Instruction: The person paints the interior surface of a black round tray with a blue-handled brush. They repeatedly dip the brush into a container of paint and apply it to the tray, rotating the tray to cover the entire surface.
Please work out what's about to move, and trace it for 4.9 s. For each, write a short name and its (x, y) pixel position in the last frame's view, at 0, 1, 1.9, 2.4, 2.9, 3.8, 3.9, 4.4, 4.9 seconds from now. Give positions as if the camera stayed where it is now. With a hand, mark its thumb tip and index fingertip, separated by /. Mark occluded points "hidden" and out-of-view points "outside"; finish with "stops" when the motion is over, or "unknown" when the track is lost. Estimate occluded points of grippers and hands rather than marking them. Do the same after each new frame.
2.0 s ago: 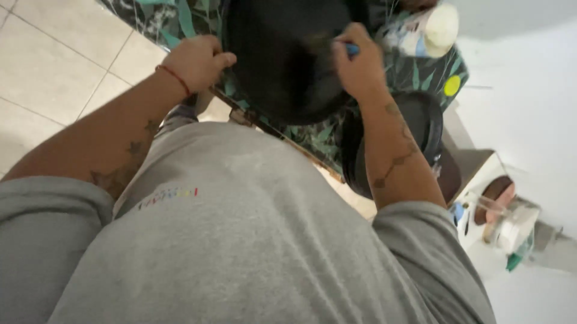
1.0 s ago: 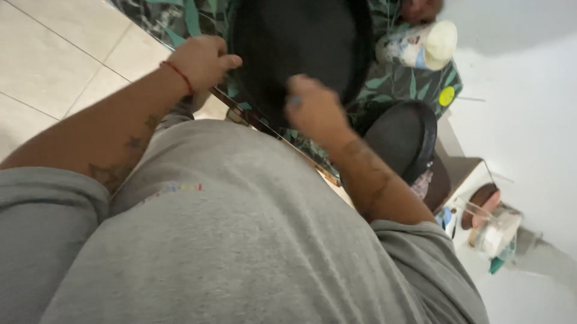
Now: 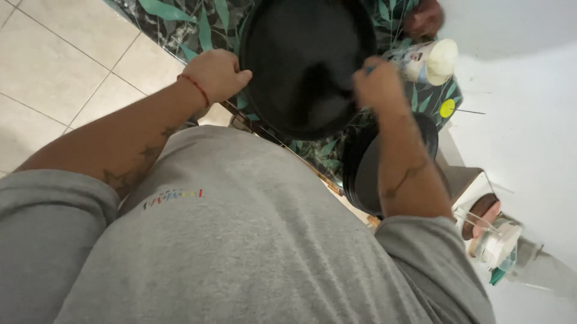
blue-handled brush: (366, 70) (469, 235) (506, 73) (444, 20) (426, 29) (384, 53) (388, 62) (320, 65) (316, 42)
black round tray: (308, 66) (385, 49) (422, 153) stops
black round tray: hidden (495, 61) (495, 61) (495, 61) (495, 61) (373, 64) (376, 67) (366, 59) (369, 57)
left hand: (249, 73)/(232, 76) (313, 66)/(283, 92) (320, 84)/(295, 84) (280, 91)/(259, 103) (281, 83)/(260, 97) (273, 77)/(257, 84) (273, 81)/(257, 84) (276, 82)/(261, 88) (278, 83)/(264, 88)
right hand: (360, 73)/(366, 68) (494, 258)/(478, 253) (505, 77)/(503, 77) (446, 24)/(446, 36) unknown

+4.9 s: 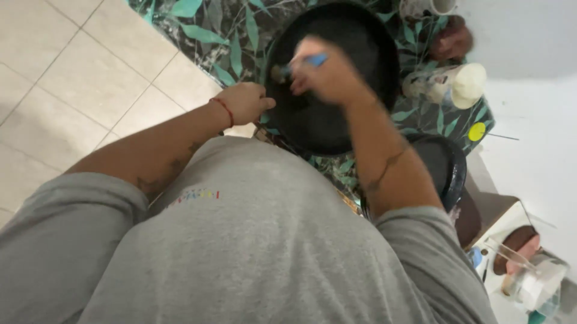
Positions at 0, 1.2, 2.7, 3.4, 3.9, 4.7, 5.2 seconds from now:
blue-handled brush: (301, 66) (311, 123) (330, 113) (346, 58) (350, 145) (492, 274) (528, 223)
black round tray: (332, 77) (328, 81) (320, 81) (319, 80) (322, 83) (417, 110) (453, 182)
left hand: (269, 102)/(257, 107) (267, 96)/(252, 103) (265, 96)/(251, 101) (265, 95)/(250, 106) (266, 96)/(248, 107) (373, 115)/(362, 123) (386, 130)/(358, 126)
right hand: (308, 50)/(310, 51) (311, 114)/(316, 113) (334, 116)/(337, 110) (342, 61)/(346, 61) (354, 144)/(354, 148) (527, 303)/(504, 290) (550, 239)/(533, 234)

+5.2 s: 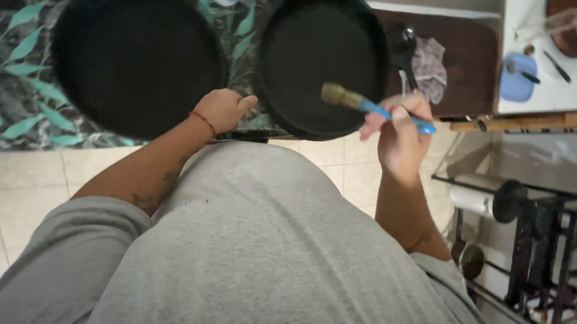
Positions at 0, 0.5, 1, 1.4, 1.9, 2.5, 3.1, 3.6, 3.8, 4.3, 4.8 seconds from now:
blue-handled brush: (377, 109) (361, 56) (347, 8) outside (215, 125) (209, 58) (188, 68) (166, 82) (215, 10) (237, 44) (251, 65)
black round tray: (138, 61) (138, 61) (138, 61) (212, 81) (214, 83) (209, 84) (206, 80) (208, 79) (207, 79) (208, 84) (210, 79)
left hand: (252, 102)/(233, 114) (180, 139)/(178, 151) (176, 138)/(176, 150) (180, 134)/(178, 148) (186, 138)/(182, 141) (184, 134)/(183, 146) (186, 134)/(186, 145) (187, 133)/(184, 142) (187, 138)/(186, 139) (184, 133)/(182, 142) (180, 135)/(179, 137)

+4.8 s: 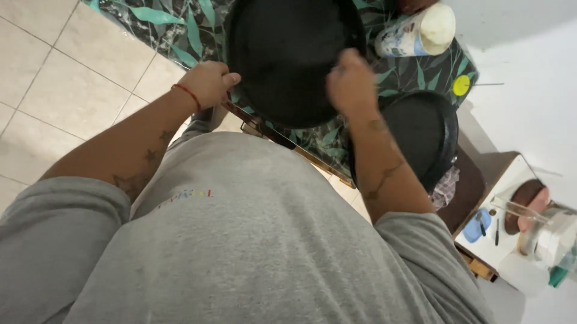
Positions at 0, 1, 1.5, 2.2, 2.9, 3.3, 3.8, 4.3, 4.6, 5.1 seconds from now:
blue-handled brush: (341, 68) (296, 100) (323, 83) (293, 104) (354, 28) (356, 30) (329, 122) (482, 224) (498, 242) (527, 158)
black round tray: (296, 54) (291, 55) (287, 55) (297, 59) (296, 56) (295, 57) (293, 58) (360, 32) (450, 101) (463, 153)
left hand: (231, 83)/(225, 83) (232, 67)/(220, 78) (234, 69)/(221, 85) (238, 73)/(226, 82) (238, 73)/(226, 86) (240, 75)/(225, 93) (235, 73)/(218, 91) (251, 68)/(243, 92) (367, 93)/(353, 109) (377, 105)/(350, 101)
right hand: (331, 69)/(335, 68) (298, 98)/(298, 102) (319, 86)/(323, 86) (294, 97)/(297, 95) (351, 31)/(354, 28) (353, 34)/(357, 37) (336, 128)/(335, 128) (518, 253)/(507, 243) (537, 270)/(515, 260) (539, 168)/(537, 165)

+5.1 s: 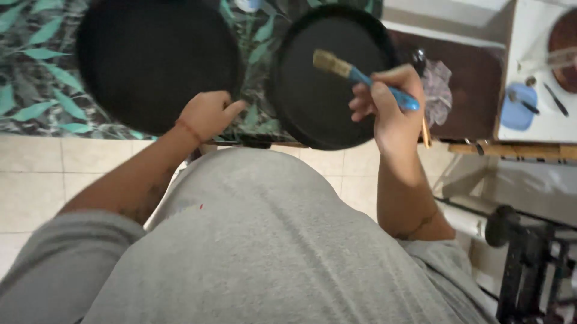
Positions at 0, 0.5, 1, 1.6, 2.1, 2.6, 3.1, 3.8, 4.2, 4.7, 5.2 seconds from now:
blue-handled brush: (365, 80) (342, 20) outside outside (223, 78) (235, 37) (195, 70) (184, 31) (201, 12) (254, 47) (230, 110)
black round tray: (158, 61) (158, 61) (158, 61) (206, 81) (206, 82) (202, 85) (200, 81) (211, 80) (194, 83) (206, 83) (204, 81)
left hand: (243, 103)/(225, 112) (180, 147)/(178, 157) (179, 136)/(177, 149) (178, 134)/(174, 144) (182, 134)/(178, 140) (176, 133)/(176, 143) (182, 135)/(180, 143) (185, 137)/(185, 140) (175, 134)/(176, 144) (177, 130)/(176, 140) (179, 127)/(176, 136)

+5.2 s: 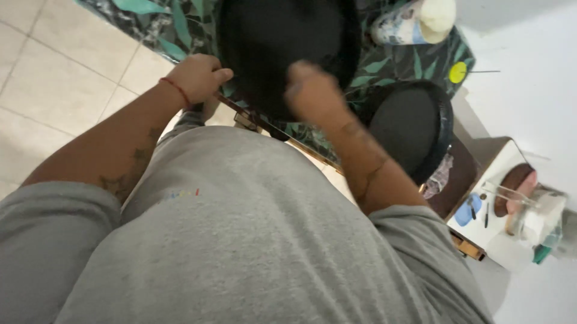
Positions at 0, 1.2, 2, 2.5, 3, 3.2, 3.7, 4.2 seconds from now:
blue-handled brush: (294, 87) (303, 92) (309, 84) (274, 87) (267, 56) (333, 15) (284, 95) (498, 193)
black round tray: (288, 46) (292, 50) (289, 52) (282, 52) (281, 49) (279, 48) (276, 52) (307, 34)
left hand: (233, 74)/(220, 80) (231, 70)/(218, 74) (228, 75)/(212, 77) (225, 75)/(209, 79) (225, 75)/(210, 82) (222, 73)/(210, 81) (221, 68)/(200, 85) (213, 64)/(211, 87)
right hand: (300, 83)/(303, 77) (310, 86)/(313, 81) (316, 83)/(319, 76) (273, 79)/(276, 73) (264, 50)/(269, 48) (322, 13)/(327, 10) (291, 100)/(289, 100) (525, 217)/(510, 208)

